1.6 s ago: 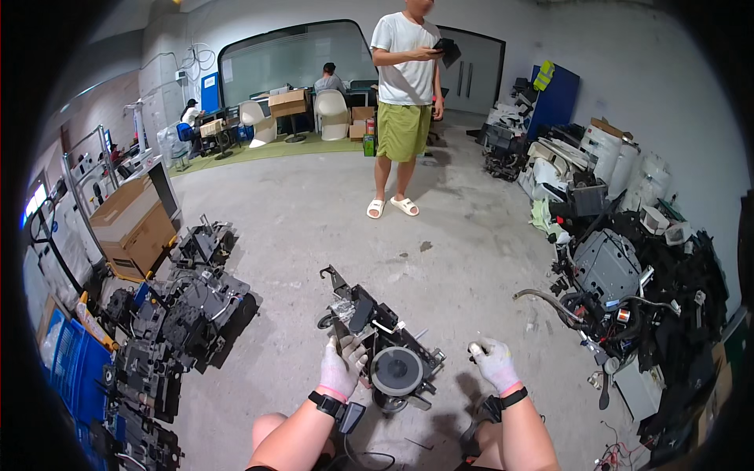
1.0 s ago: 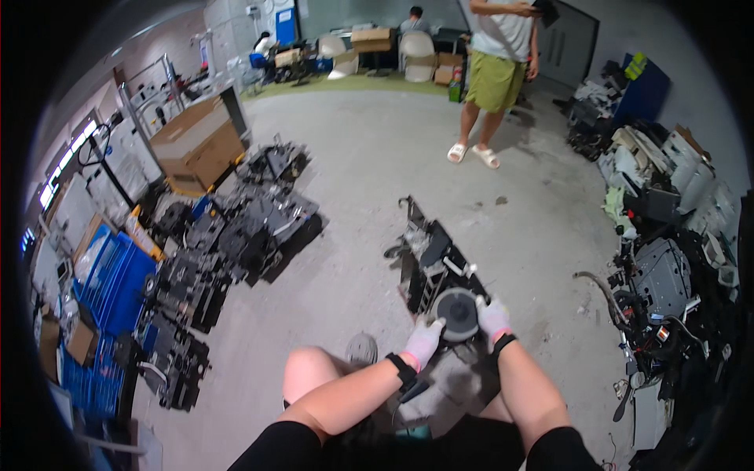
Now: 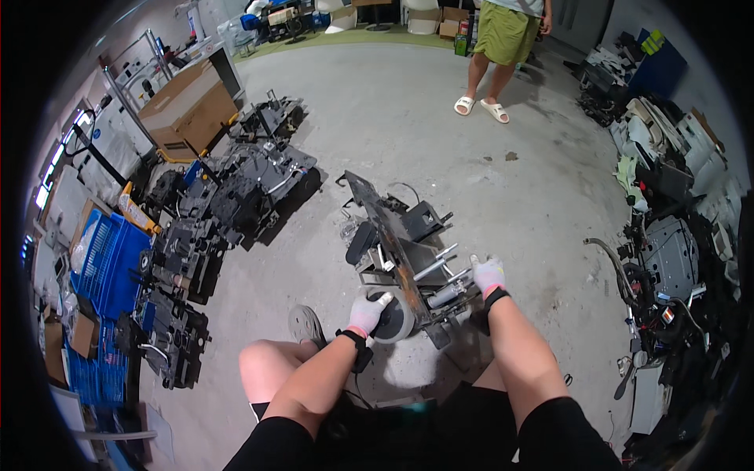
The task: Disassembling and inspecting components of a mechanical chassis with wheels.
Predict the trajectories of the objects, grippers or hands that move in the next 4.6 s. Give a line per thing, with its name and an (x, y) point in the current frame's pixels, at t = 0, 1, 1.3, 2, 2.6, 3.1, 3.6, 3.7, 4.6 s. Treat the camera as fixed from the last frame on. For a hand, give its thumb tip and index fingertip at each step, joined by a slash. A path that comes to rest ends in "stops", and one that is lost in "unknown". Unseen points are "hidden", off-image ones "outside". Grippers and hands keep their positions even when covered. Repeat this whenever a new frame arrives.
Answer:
black metal wheeled chassis: (398, 259) (368, 285) (354, 280) (352, 246) (376, 266) (411, 281) (401, 291) (396, 288) (428, 284)
left hand: (388, 295)/(378, 291) (313, 306)/(322, 310) (302, 306)/(317, 313) (352, 308)/(340, 300) (353, 298)/(351, 298) (359, 308)/(346, 313) (363, 350)/(379, 351) (355, 353)/(370, 354) (359, 341)/(365, 344)
right hand: (473, 255)/(487, 255) (434, 276)/(445, 281) (417, 289)/(426, 289) (420, 269)/(422, 274) (439, 282)/(449, 277) (477, 290)/(482, 291) (493, 303)/(481, 310) (475, 305)/(465, 312) (477, 300)/(470, 304)

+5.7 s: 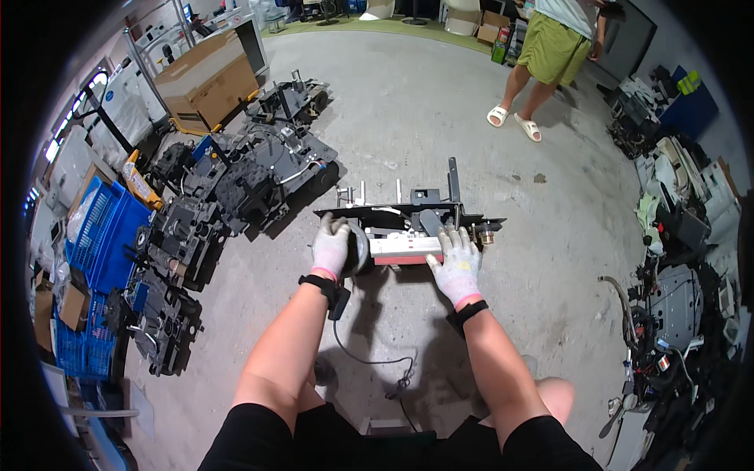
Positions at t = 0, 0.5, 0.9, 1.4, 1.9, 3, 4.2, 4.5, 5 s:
black metal wheeled chassis: (403, 233) (402, 223) (403, 224) (412, 222) (405, 224) (418, 245) (406, 230) stops
left hand: (342, 226)/(334, 214) (360, 240)/(355, 228) (377, 229)/(374, 228) (366, 224)/(368, 225) (366, 239)/(373, 242) (328, 220)/(338, 216) (413, 323)/(415, 322) (428, 341)/(427, 341) (426, 342)/(428, 345)
right hand: (431, 254)/(444, 230) (435, 247)/(446, 213) (519, 300)/(524, 285) (535, 304)/(539, 295) (578, 302)/(580, 295) outside (489, 465)/(490, 466) (478, 464)/(479, 463) (485, 458)/(488, 459)

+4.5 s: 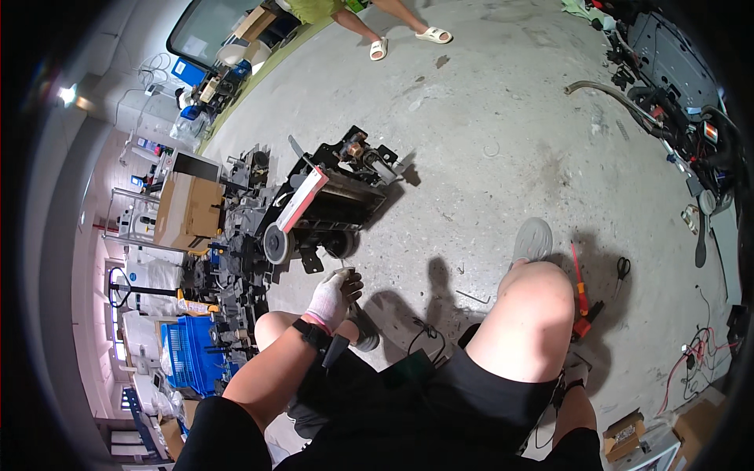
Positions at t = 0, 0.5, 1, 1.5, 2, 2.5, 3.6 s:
metal hex key: hidden hidden hidden (315, 173) (341, 172) (346, 174) hidden
left hand: (343, 271)/(350, 270) (346, 272)/(353, 273) (387, 253)/(396, 244) (321, 193)/(336, 189) (348, 181)/(357, 177) (357, 183)/(365, 175) (299, 215)/(304, 207)
right hand: (567, 366)/(570, 364) (570, 356)/(576, 355) (661, 263)/(666, 267) (306, 164)/(312, 157) (328, 164)/(337, 162) (333, 167)/(340, 162) (604, 314)/(600, 315)

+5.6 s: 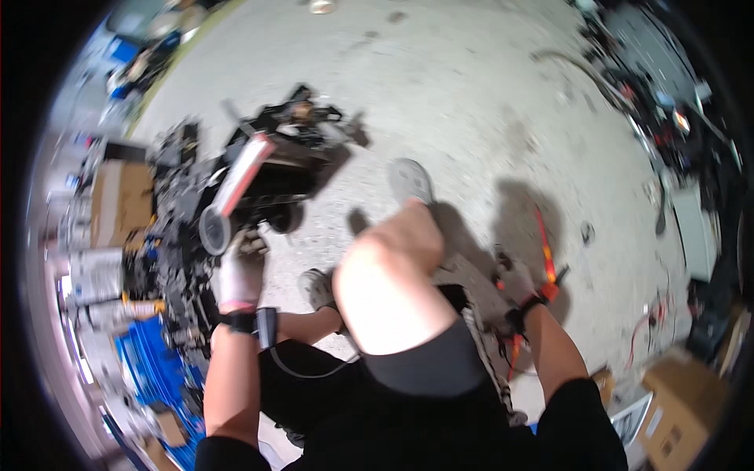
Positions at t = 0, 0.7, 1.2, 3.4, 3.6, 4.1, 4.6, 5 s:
metal hex key: (498, 254) (307, 136) (289, 127) hidden hidden hidden hidden hidden
left hand: (264, 225)/(270, 221) (307, 149)/(318, 141) (325, 144)/(332, 133) (241, 205)/(238, 198) (242, 231)/(228, 211) (216, 201)/(214, 194) (234, 196)/(238, 195) (230, 200)/(227, 197)
right hand: (523, 268)/(524, 260) (275, 118)/(285, 118) (288, 128)/(298, 124) (544, 265)/(544, 269) (537, 311)/(535, 311) (535, 326)/(534, 325) (542, 336)/(541, 335) (536, 309)/(540, 313)

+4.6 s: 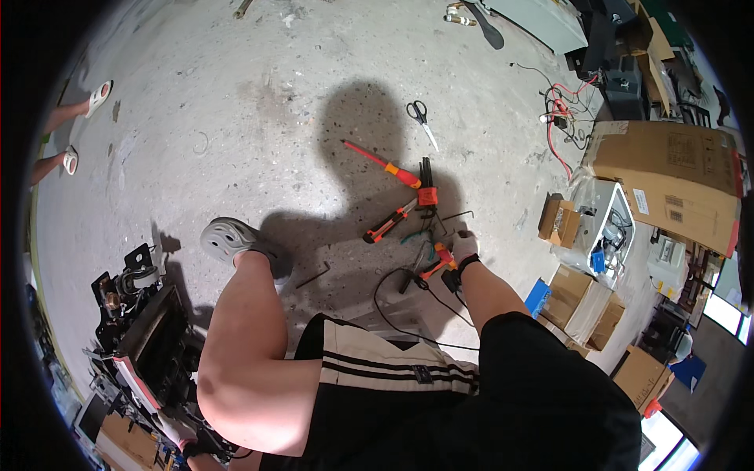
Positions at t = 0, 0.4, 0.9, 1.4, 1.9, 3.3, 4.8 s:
small metal hex key: hidden hidden hidden (175, 280) (112, 387) (114, 362) (114, 366)
left hand: (157, 405)/(158, 398) (158, 411)/(156, 409) (162, 406)/(157, 406) (155, 388)/(154, 381) (150, 420)/(157, 408) (155, 450)/(158, 437) (142, 418)/(141, 408)
right hand: (450, 231)/(449, 230) (419, 222)/(427, 219) (416, 243)/(418, 249) (221, 235)/(212, 230) (113, 361)/(110, 351) (116, 342)/(114, 332) (110, 343)/(109, 335)

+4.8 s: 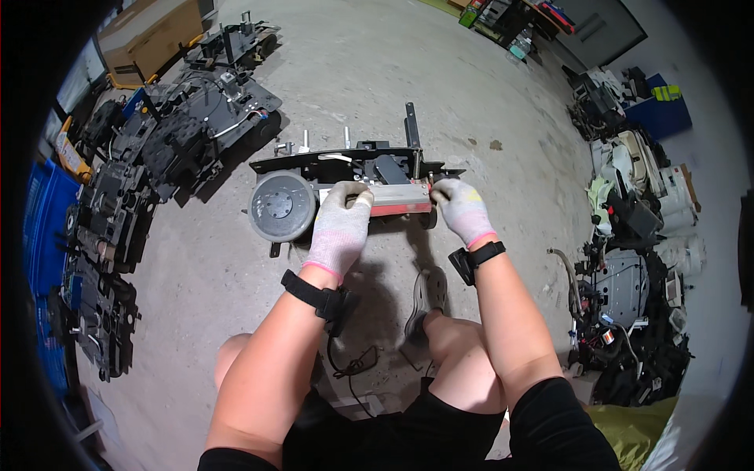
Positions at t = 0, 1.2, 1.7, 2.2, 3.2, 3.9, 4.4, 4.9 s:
small metal hex key: (431, 188) (422, 181) (545, 208) (476, 426) (505, 425) stops
left hand: (367, 192)/(364, 189) (360, 179)/(361, 177) (356, 174)/(361, 172) (293, 172)/(312, 166) (262, 180)/(271, 191) (378, 257)/(382, 265) (465, 310)/(465, 312) (323, 235)/(332, 242)
right hand: (440, 188)/(440, 187) (429, 183)/(425, 180) (571, 200)/(557, 198) (460, 421)/(456, 421) (429, 428)/(427, 427) (433, 427)/(433, 426) stops

